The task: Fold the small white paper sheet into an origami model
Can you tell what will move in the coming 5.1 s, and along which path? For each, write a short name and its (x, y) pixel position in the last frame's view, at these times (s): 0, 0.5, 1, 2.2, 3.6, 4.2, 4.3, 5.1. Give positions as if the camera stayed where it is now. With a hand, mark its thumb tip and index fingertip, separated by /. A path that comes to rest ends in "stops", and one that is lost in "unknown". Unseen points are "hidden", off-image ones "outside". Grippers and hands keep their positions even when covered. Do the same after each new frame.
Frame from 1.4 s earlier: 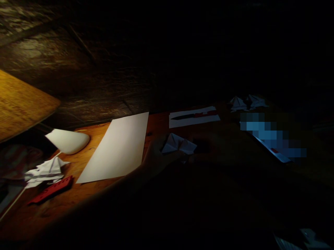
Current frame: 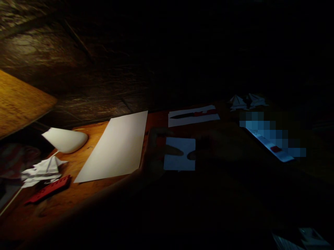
small folded white paper: (180, 153) (180, 137) (181, 140) (187, 157) (187, 159) (185, 151) (185, 151) (186, 143)
left hand: (180, 151)/(178, 148) (180, 145)/(178, 138) (178, 142)/(178, 134) (185, 161)/(186, 145) (190, 176)/(188, 161) (180, 159)/(184, 161) (180, 158)/(184, 160) (177, 147)/(171, 138)
right hand: (188, 157)/(188, 152) (186, 147)/(182, 136) (188, 151)/(186, 148) (194, 152)/(194, 142) (196, 147)/(189, 148) (197, 158)/(185, 147) (197, 161)/(184, 149) (192, 135)/(193, 133)

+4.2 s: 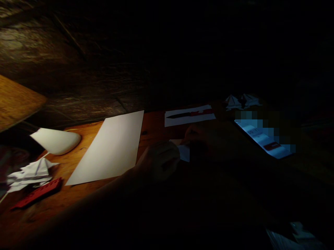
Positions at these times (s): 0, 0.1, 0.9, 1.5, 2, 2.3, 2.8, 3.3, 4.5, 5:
small folded white paper: (182, 151) (182, 151) (182, 143) (187, 157) (188, 157) (189, 157) (189, 158) (189, 158) (194, 160) (195, 160)
left hand: (176, 159)/(181, 160) (177, 158)/(180, 160) (173, 147)/(167, 137) (181, 171)/(192, 166) (179, 165)/(191, 160) (183, 169)/(193, 161) (185, 173)/(192, 161) (185, 173)/(193, 160) (189, 178)/(197, 167) (187, 177)/(197, 166)
right hand: (194, 158)/(182, 147) (193, 161)/(181, 149) (188, 134)/(189, 133) (193, 154)/(190, 152) (200, 155)/(194, 153) (195, 152)/(192, 152) (200, 153)/(197, 154) (195, 152)/(197, 152) (199, 150)/(197, 150) (199, 150)/(198, 152)

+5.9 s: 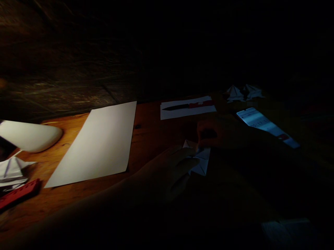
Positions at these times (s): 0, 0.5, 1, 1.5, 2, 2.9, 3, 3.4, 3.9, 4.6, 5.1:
right hand: (197, 144)/(201, 143) (195, 141)/(200, 141) (193, 142)/(199, 142) (194, 142)/(199, 142) (199, 144)/(199, 143) (199, 142)/(204, 142) (199, 141)/(203, 142) (201, 142)/(205, 142) (200, 139)/(202, 131) stops

